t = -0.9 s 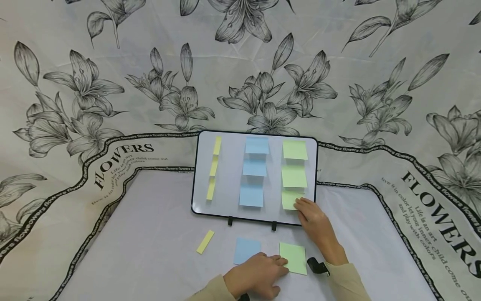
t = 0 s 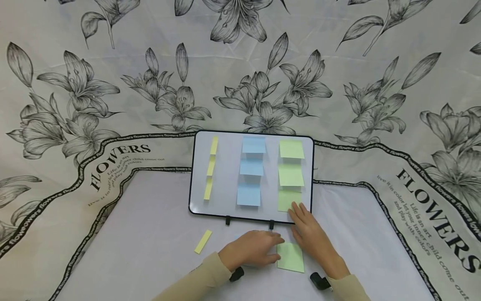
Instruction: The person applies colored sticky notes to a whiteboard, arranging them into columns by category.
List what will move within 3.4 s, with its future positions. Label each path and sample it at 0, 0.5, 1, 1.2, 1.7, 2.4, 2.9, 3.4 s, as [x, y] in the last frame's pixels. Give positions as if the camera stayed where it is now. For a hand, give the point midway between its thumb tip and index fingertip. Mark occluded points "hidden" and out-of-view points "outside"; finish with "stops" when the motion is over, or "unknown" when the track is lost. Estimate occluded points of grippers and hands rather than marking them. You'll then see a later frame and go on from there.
left hand: [290, 249] [307, 217] [316, 210] [317, 208] [317, 204] [308, 202] [300, 203] [289, 209]

